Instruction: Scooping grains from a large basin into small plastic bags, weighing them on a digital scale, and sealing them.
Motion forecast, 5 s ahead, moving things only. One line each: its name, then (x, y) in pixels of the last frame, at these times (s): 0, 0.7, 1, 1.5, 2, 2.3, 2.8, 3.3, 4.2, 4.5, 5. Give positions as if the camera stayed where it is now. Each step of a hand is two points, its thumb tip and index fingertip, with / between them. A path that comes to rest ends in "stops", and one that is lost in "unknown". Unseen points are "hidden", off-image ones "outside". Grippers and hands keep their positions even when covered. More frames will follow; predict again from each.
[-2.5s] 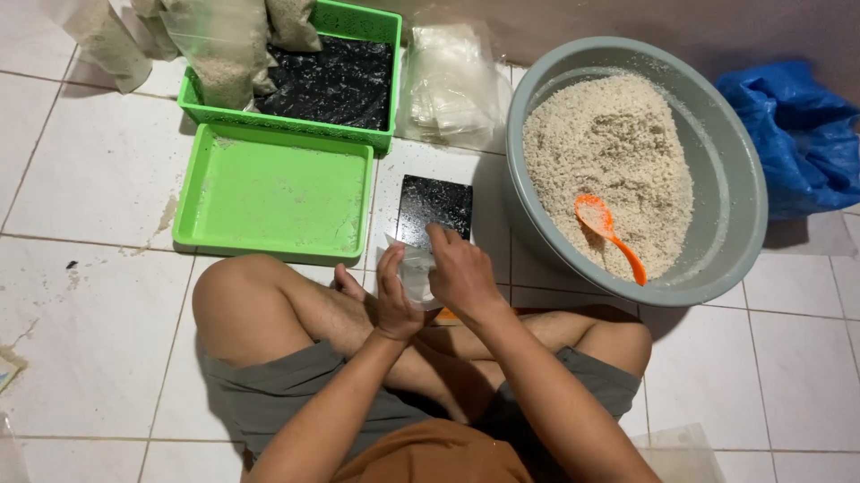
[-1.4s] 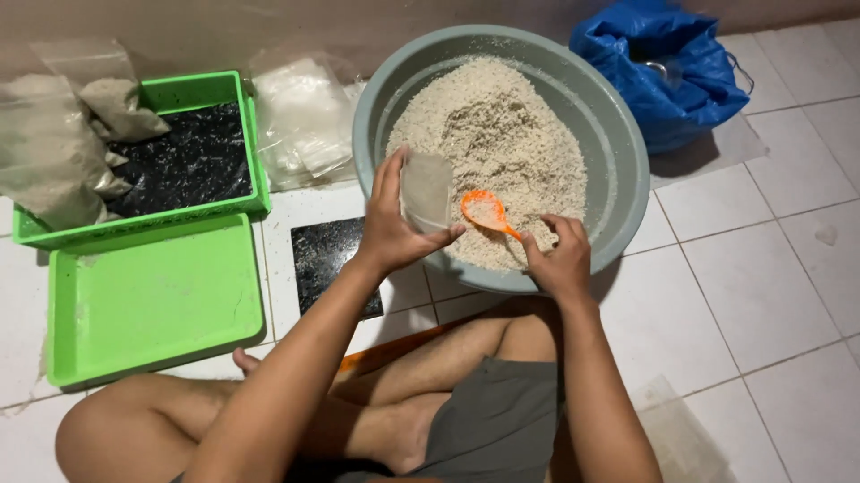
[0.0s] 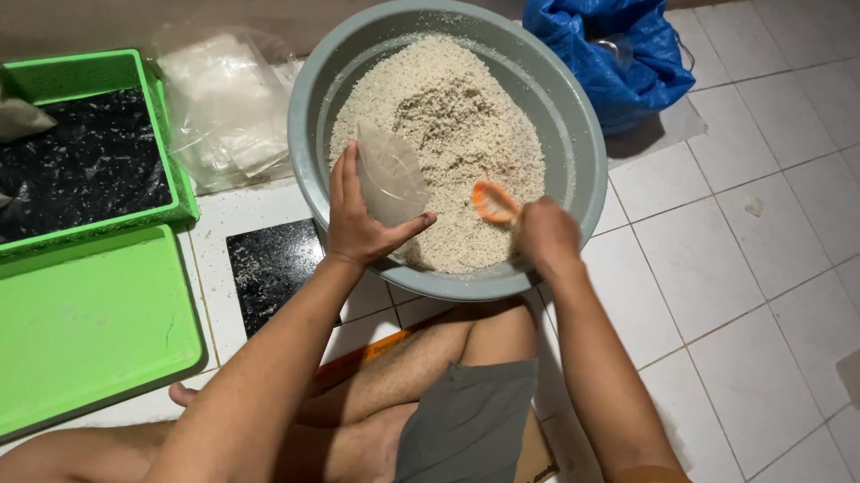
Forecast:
orange plastic spoon: (501, 207) (478, 226) (501, 167) (428, 156) (435, 151) (545, 170) (509, 175) (506, 151) (454, 156) (542, 183) (512, 185)
right hand: (519, 226)/(526, 238) (507, 243)/(504, 248) (539, 197)/(533, 197) (466, 178)/(473, 194) (482, 177)/(485, 182) (573, 191)/(574, 196) (527, 193)/(525, 199) (544, 185)/(538, 185) (499, 190)/(502, 186) (564, 203)/(564, 206) (535, 210)/(531, 209)

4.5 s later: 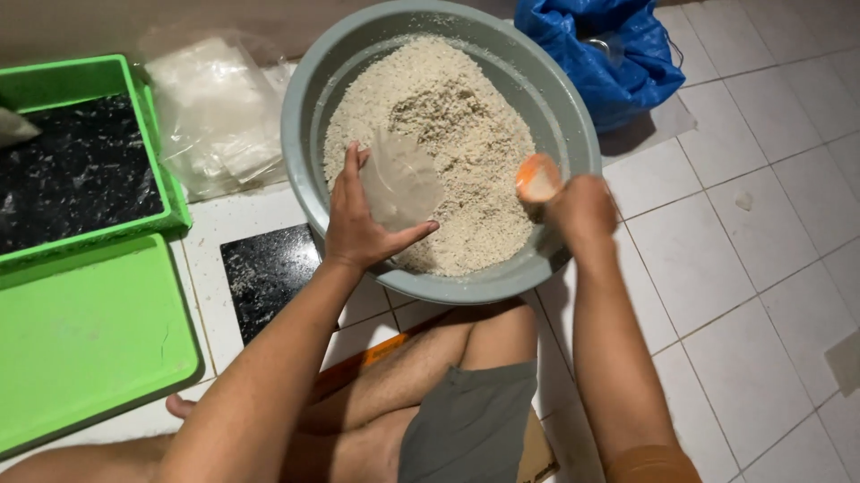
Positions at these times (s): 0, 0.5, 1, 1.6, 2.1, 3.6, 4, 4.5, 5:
small clear plastic bag: (400, 180) (399, 180) (401, 179) (401, 189) (402, 184) (402, 187) (403, 183) (388, 148) (382, 174)
orange plastic spoon: (540, 182) (510, 184) (495, 151) (437, 176) (541, 187) (441, 176) (465, 156) (538, 206) (534, 197)
left hand: (436, 227)/(354, 144) (436, 225)/(352, 142) (435, 227)/(350, 143) (432, 225)/(354, 144) (436, 226)/(354, 144) (435, 224)/(356, 143) (433, 222)/(355, 140) (430, 184)/(380, 104) (422, 200)/(337, 132)
right hand: (563, 202)/(562, 204) (533, 208)/(529, 208) (531, 187)/(526, 179) (473, 207)/(474, 204) (556, 205)/(565, 205) (476, 201)/(480, 204) (509, 193)/(505, 186) (565, 238)/(566, 232) (537, 215)/(555, 218)

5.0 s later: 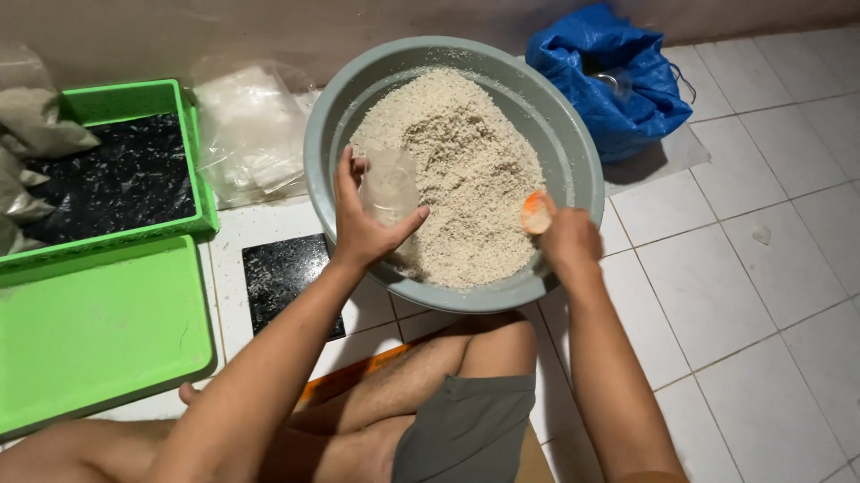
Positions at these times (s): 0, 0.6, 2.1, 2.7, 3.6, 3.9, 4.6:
orange plastic spoon: (539, 215) (541, 199) (537, 172) (524, 165) (440, 160) (422, 166) (526, 214)
right hand: (541, 232)/(560, 235) (570, 225)/(563, 230) (555, 189)/(561, 195) (543, 194)/(539, 192) (473, 189)/(474, 190) (460, 191)/(468, 201) (525, 232)/(534, 236)

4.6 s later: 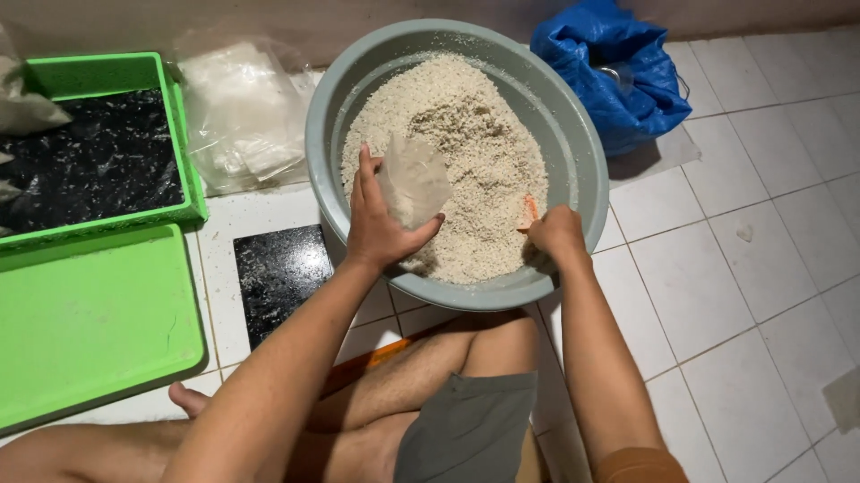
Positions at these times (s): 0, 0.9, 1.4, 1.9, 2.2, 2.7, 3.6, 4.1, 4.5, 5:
orange plastic spoon: (528, 215) (464, 158) (438, 165) (522, 221) (504, 213) (514, 162) (483, 149) (495, 181) (517, 175) (476, 155)
right hand: (528, 233)/(535, 237) (498, 188)/(497, 184) (481, 193)/(486, 194) (543, 237)/(552, 234) (530, 228)/(525, 234) (556, 194)/(548, 191) (524, 182)/(526, 182) (513, 204)/(508, 207) (541, 199)/(539, 201) (512, 190)/(509, 184)

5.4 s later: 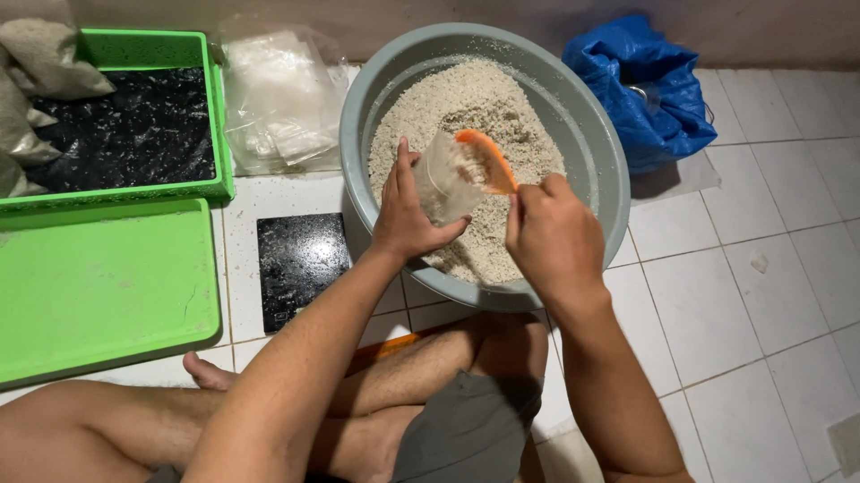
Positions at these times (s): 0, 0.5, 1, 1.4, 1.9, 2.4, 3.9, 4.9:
small clear plastic bag: (446, 180) (443, 176) (427, 146) (290, 227) (303, 256) (302, 255) (307, 259) (311, 252)
orange plastic spoon: (489, 165) (548, 170) (531, 228) (514, 225) (517, 227) (514, 229) (487, 232) (487, 232)
left hand: (468, 218)/(404, 140) (461, 212)/(400, 137) (456, 187)/(393, 86) (333, 235)/(242, 189) (342, 262)/(267, 228) (329, 287)/(284, 235) (276, 273)/(286, 273) (289, 288)/(291, 263)
right hand: (519, 201)/(520, 197) (569, 211)/(572, 201) (549, 257)/(554, 253) (533, 253)/(538, 249) (534, 255)/(539, 250) (531, 254)/(536, 248) (355, 273)/(354, 272) (360, 282)/(352, 271)

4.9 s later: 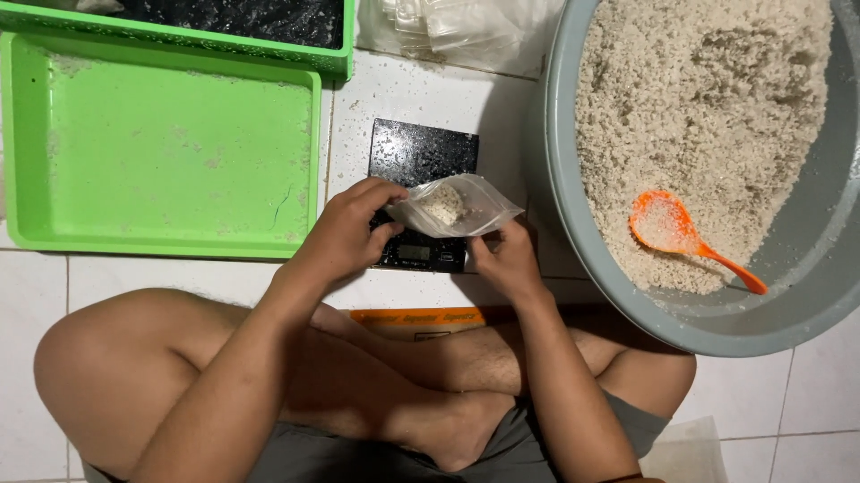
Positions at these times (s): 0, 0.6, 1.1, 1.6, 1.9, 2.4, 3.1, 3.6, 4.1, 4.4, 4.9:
small clear plastic bag: (450, 207) (461, 199) (461, 199) (461, 199) (461, 199) (461, 199) (461, 199) (459, 200) (450, 201) (457, 198) (464, 195)
orange plastic spoon: (683, 236) (683, 236) (699, 221) (723, 213) (732, 183) (738, 194) (756, 206) (586, 165) (528, 172) (529, 182) (662, 144)
left hand: (396, 229)/(406, 199) (383, 227)/(396, 182) (383, 235)/(388, 175) (379, 242)/(384, 178) (386, 251)/(392, 176) (400, 246)/(404, 158) (432, 257)/(448, 192) (433, 264)/(449, 197) (435, 265)/(450, 196) (436, 263)/(453, 194) (434, 260)/(453, 186)
right hand: (476, 237)/(470, 222) (493, 244)/(496, 224) (764, 222)/(780, 206) (774, 242)/(772, 253) (758, 218)/(747, 234) (775, 237)/(762, 250) (792, 259)/(780, 261) (636, 223)/(627, 217) (592, 215)/(597, 213) (598, 231)/(600, 231) (721, 214)/(730, 208)

